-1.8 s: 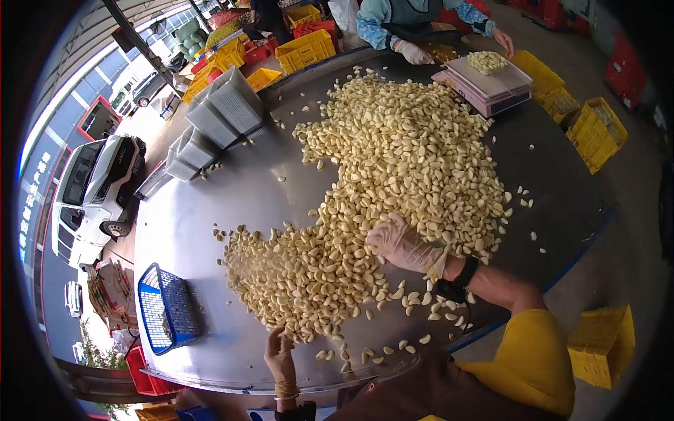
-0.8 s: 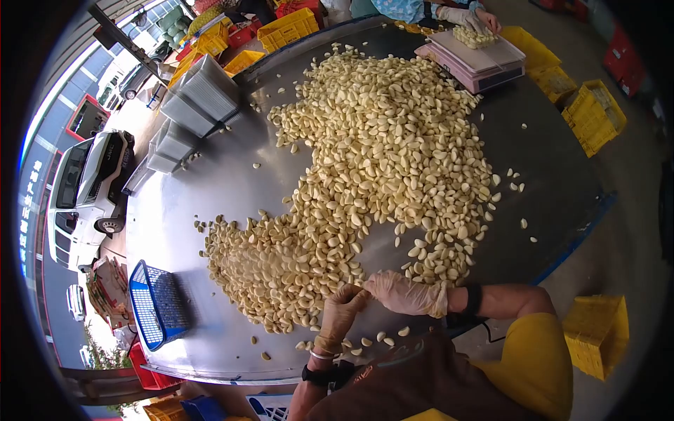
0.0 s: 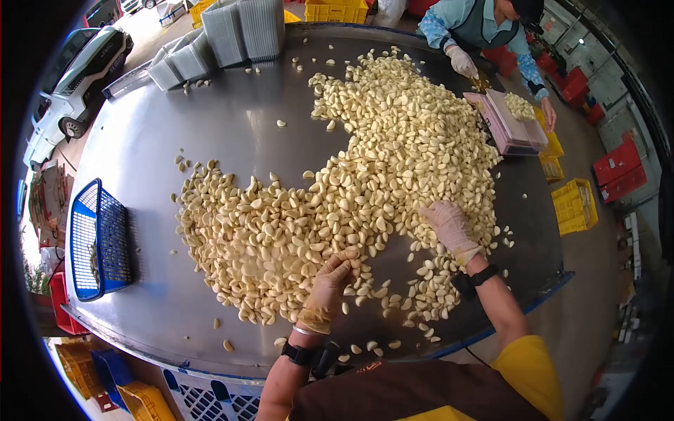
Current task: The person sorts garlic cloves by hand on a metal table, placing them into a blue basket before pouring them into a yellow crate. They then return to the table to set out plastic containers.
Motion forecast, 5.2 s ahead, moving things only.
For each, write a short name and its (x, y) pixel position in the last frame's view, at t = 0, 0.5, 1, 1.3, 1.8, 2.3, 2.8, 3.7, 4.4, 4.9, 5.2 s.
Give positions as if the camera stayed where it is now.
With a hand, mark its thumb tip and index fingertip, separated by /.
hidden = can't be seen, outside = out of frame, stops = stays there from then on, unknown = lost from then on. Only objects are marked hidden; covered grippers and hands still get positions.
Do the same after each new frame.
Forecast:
pile of peeled garlic cloves: (416, 147) (415, 147) (415, 141) (416, 135) (419, 139) (419, 136) (422, 142) (421, 130) (417, 131) (415, 134) (422, 123)
handful of garlic cloves: (350, 265) (365, 279) (353, 274) (343, 271) (328, 264) (334, 267) (334, 269) (337, 271) (346, 269) (349, 268) (357, 269)
left hand: (346, 260)/(353, 253) (357, 266)/(370, 266) (352, 266)/(362, 260) (343, 268)/(351, 255) (324, 259)/(331, 246) (334, 262)/(341, 252) (330, 263)/(339, 253) (332, 262)/(342, 257) (335, 261)/(352, 259) (349, 260)/(363, 257) (350, 260)/(366, 259)
right hand: (430, 215)/(426, 211) (398, 249)/(393, 245) (346, 184)/(346, 169) (371, 166)/(369, 156) (390, 230)/(386, 201) (370, 199)/(366, 178) (434, 192)/(433, 179) (319, 124)/(309, 113) (415, 131)/(415, 105) (410, 100)/(405, 84) (333, 169)/(321, 144)

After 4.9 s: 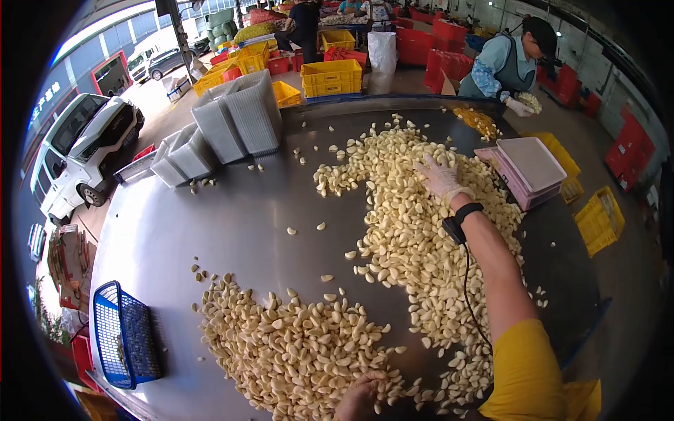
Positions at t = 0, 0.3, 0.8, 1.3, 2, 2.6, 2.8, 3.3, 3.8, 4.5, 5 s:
pile of peeled garlic cloves: (432, 210) (436, 207) (442, 203) (440, 215) (445, 226) (455, 236) stops
handful of garlic cloves: (374, 387) (382, 389) (375, 390) (371, 387) (161, 380) hidden hidden hidden hidden hidden hidden
handful of garlic cloves: hidden hidden hidden hidden hidden hidden (271, 420) outside outside outside outside
left hand: (374, 381)/(388, 375) (375, 382)/(391, 377) (376, 388)/(386, 376) (365, 382)/(375, 374) (155, 375)/(155, 361) (203, 413)/(215, 405) (257, 411)/(272, 408) outside outside outside outside
right hand: (421, 182)/(413, 165) (350, 284)/(333, 261) (400, 227)/(396, 222) (422, 334)/(408, 321) outside/(412, 416) (375, 404)/(374, 398) (325, 399)/(324, 392) (377, 386)/(375, 378) (330, 398)/(331, 382) (443, 334)/(444, 328) (382, 373)/(384, 357)

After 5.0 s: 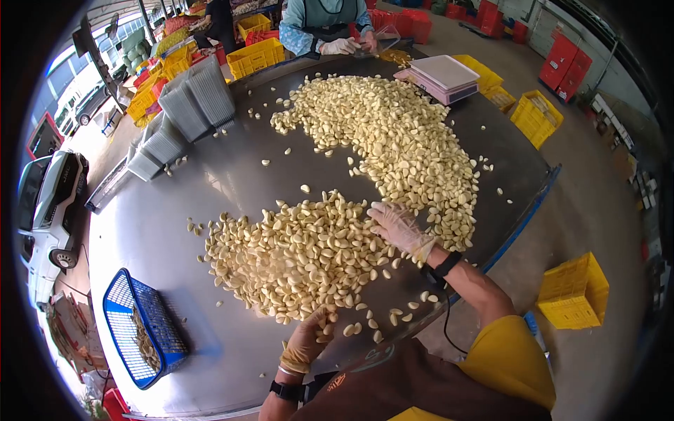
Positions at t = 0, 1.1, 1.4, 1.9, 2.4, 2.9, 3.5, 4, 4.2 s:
handful of garlic cloves: (326, 324) (381, 273) (403, 258) (407, 267) (407, 266) (363, 303) (357, 279) (355, 270) (341, 268)
left hand: (321, 311)/(334, 309) (374, 262)/(382, 257) (396, 250)/(404, 249) (400, 256)/(407, 260) (400, 253)/(410, 253) (348, 291)/(359, 291) (344, 267)/(354, 266) (340, 261)/(350, 253) (326, 258)/(333, 252)
right hand: (374, 229)/(370, 213) (397, 197)/(398, 194) (418, 218)/(414, 211) (464, 177)/(462, 172) (439, 213)/(438, 209) (436, 228)/(423, 222) (380, 167)/(378, 159) (351, 230)/(341, 218) (344, 243)/(331, 226)

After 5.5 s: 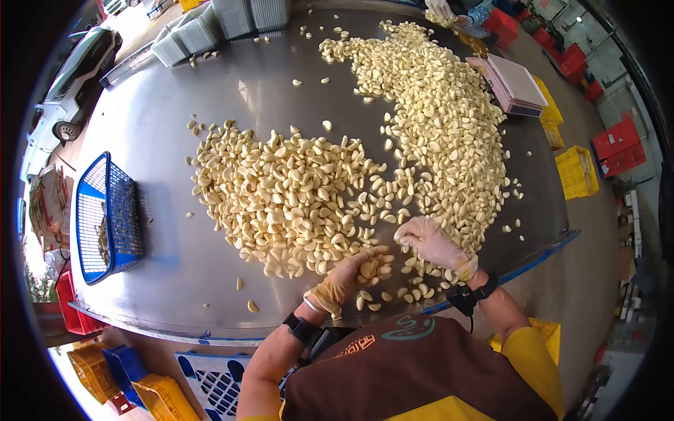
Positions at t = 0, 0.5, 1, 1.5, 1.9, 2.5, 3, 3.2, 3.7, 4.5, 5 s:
pile of peeled garlic cloves: (448, 111) (448, 111) (448, 111) (448, 111) (448, 111) (448, 111) (448, 111) (448, 111) (448, 111) (437, 119) (438, 126)
handful of garlic cloves: (371, 268) (350, 250) (350, 252) (346, 248) (341, 248) (329, 239) (306, 250) (244, 267) (263, 298) (247, 284) (268, 283)
left hand: (373, 251)/(388, 254) (348, 236)/(364, 234) (347, 238)/(362, 237) (337, 231)/(354, 230) (332, 229)/(348, 229) (318, 223)/(332, 221) (291, 228)/(306, 226) (230, 254)/(238, 245) (254, 280)/(267, 278) (237, 265)/(250, 268) (261, 263)/(274, 266)
right hand: (405, 237)/(404, 236) (381, 209)/(381, 206) (365, 193)/(360, 189) (382, 274)/(380, 268) (371, 260)/(372, 252) (374, 243)/(365, 236) (366, 252)/(356, 241) (355, 258)/(340, 246) (323, 239)/(324, 233) (361, 289)/(345, 260) (399, 232)/(398, 221)

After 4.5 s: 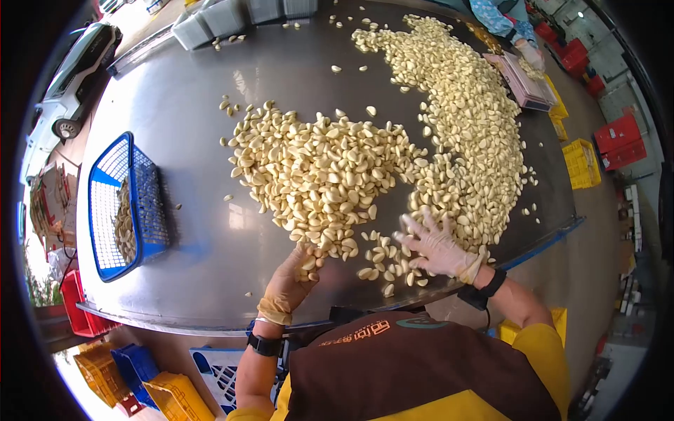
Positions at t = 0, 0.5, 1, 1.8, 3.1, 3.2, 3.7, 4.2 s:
handful of garlic cloves: (310, 264) (333, 262) (365, 258) (327, 252) hidden hidden hidden hidden
left hand: (299, 245)/(313, 248) (328, 242)/(338, 244) (356, 240)/(372, 240) (320, 233)/(338, 228) (175, 205)/(168, 189) (251, 221)/(252, 208) (280, 223)/(277, 213) (228, 207)/(238, 196)
right hand: (413, 265)/(399, 237) (445, 210)/(444, 200) (387, 230)/(385, 220) (370, 219)/(369, 214) (370, 233)/(359, 213) (347, 209)/(338, 189) (399, 242)/(384, 225) (372, 289)/(341, 278)

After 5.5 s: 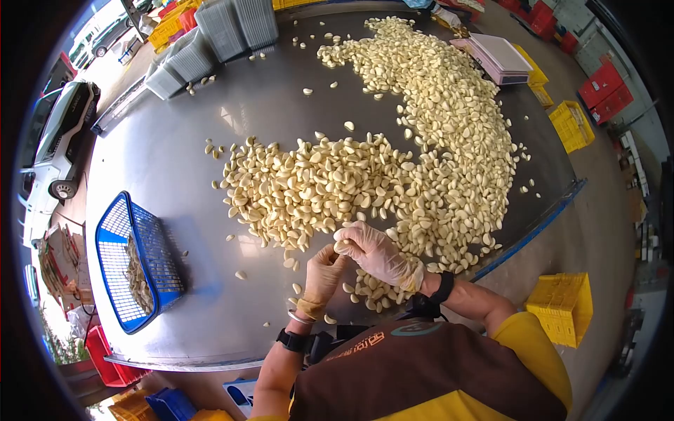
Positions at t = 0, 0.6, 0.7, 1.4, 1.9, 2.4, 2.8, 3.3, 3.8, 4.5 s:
pile of peeled garlic cloves: (453, 121) (453, 121) (453, 121) (453, 121) (451, 116) (455, 115) (453, 112) (460, 114) (462, 119) (477, 120)
handful of garlic cloves: (340, 247) (352, 258) (345, 252) (351, 260) (356, 274) (352, 271) (331, 258) (311, 254) (330, 261) (331, 260)
left hand: (348, 253)/(349, 252) (360, 261)/(364, 260) (352, 255)/(357, 255) (361, 264)/(364, 267) (358, 258)/(369, 269) (347, 253)/(361, 253) (326, 243)/(336, 239) (300, 237)/(307, 234) (325, 243)/(335, 242) (325, 244)/(334, 241)
right hand: (341, 247)/(341, 235) (356, 252)/(341, 239) (359, 250)/(345, 247) (359, 262)/(352, 247) (415, 200)/(413, 200) (397, 190)/(399, 164) (443, 263)/(425, 237) (416, 301)/(395, 302) (439, 266)/(430, 267) (433, 249)/(416, 228)

